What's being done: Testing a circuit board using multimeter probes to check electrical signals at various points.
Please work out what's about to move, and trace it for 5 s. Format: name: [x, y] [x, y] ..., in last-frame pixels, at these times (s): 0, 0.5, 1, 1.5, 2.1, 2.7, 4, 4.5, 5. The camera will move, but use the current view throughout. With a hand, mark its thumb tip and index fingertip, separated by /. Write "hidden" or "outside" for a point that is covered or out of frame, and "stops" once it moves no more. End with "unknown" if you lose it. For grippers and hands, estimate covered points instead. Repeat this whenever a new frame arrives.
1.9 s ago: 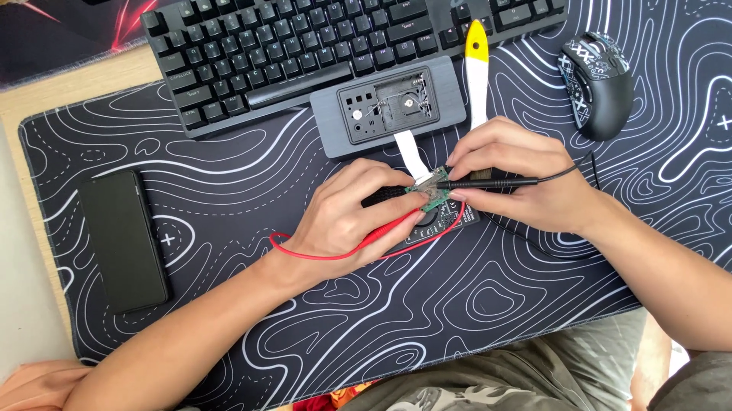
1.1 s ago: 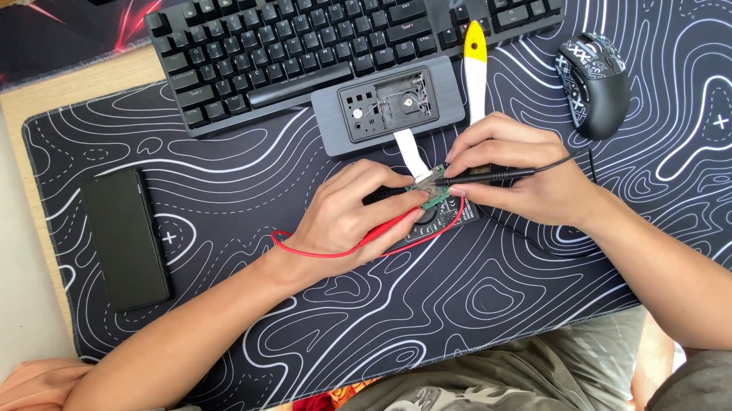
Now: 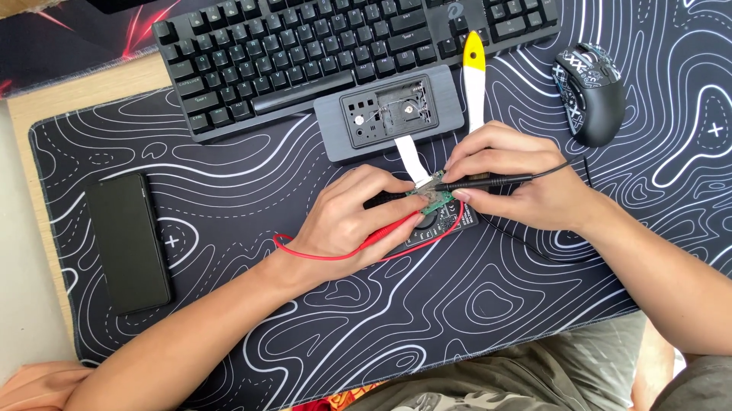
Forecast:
black multimeter probe: [484, 182] [479, 187] [482, 185] [483, 183] [483, 182] [482, 183] [611, 54] [572, 110] [511, 152]
right hand: [457, 195]/[444, 177] [451, 198]/[438, 182] [454, 196]/[442, 181] [454, 195]/[442, 178] [455, 195]/[444, 178] [454, 194]/[441, 177] [575, 47]/[570, 52] [530, 105]/[530, 99] [476, 159]/[474, 150]

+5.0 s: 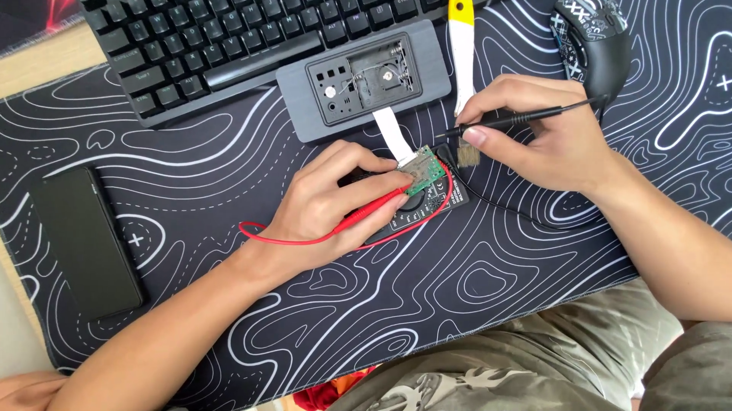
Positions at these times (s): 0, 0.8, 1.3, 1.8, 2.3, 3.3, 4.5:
black multimeter probe: [503, 121] [487, 151] stops
right hand: [465, 130]/[462, 120] [452, 167]/[439, 152] [450, 168]/[438, 154] [445, 170]/[438, 154] [446, 173]/[437, 153] stops

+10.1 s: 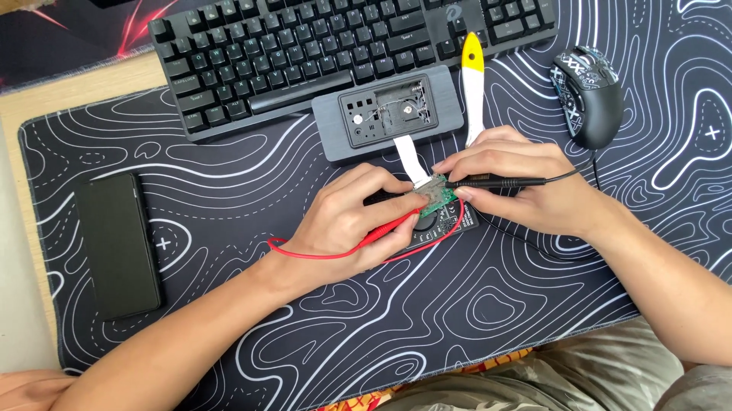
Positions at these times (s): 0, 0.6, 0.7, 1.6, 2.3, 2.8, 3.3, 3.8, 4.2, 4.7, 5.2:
black multimeter probe: [495, 183] [497, 182] [501, 179] [493, 189] [483, 216] [485, 214] [491, 207] [494, 206] [491, 223] [495, 204] [494, 204]
red multimeter probe: [385, 229] [386, 228] [386, 229] [383, 224] [386, 214] [386, 215] [384, 212] [386, 217] stops
right hand: [460, 199]/[448, 180] [461, 196]/[449, 179] [464, 194]/[454, 176] [459, 201]/[448, 188] [449, 215]/[440, 201] [450, 219]/[440, 200] [454, 211]/[441, 194] [456, 213]/[444, 193] [455, 225]/[443, 209] [453, 210]/[444, 190] [454, 206]/[444, 195]

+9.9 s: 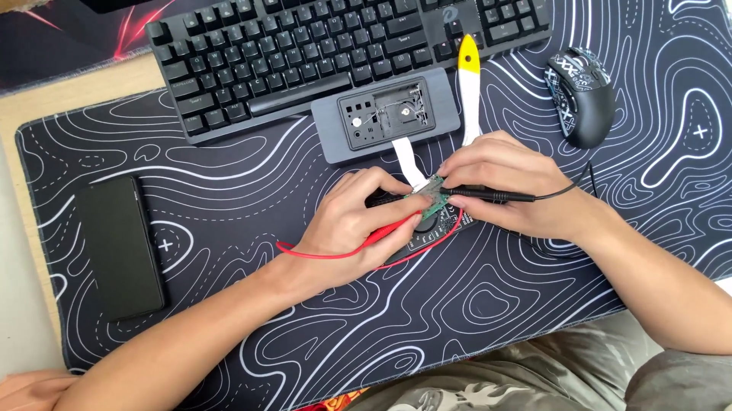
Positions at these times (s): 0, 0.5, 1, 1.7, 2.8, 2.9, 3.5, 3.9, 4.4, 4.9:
right hand: [447, 199]/[441, 188] [452, 201]/[446, 195] [456, 213]/[443, 195] [446, 212]/[436, 191] [459, 209]/[445, 187] [459, 210]/[445, 188] [458, 204]/[446, 184] stops

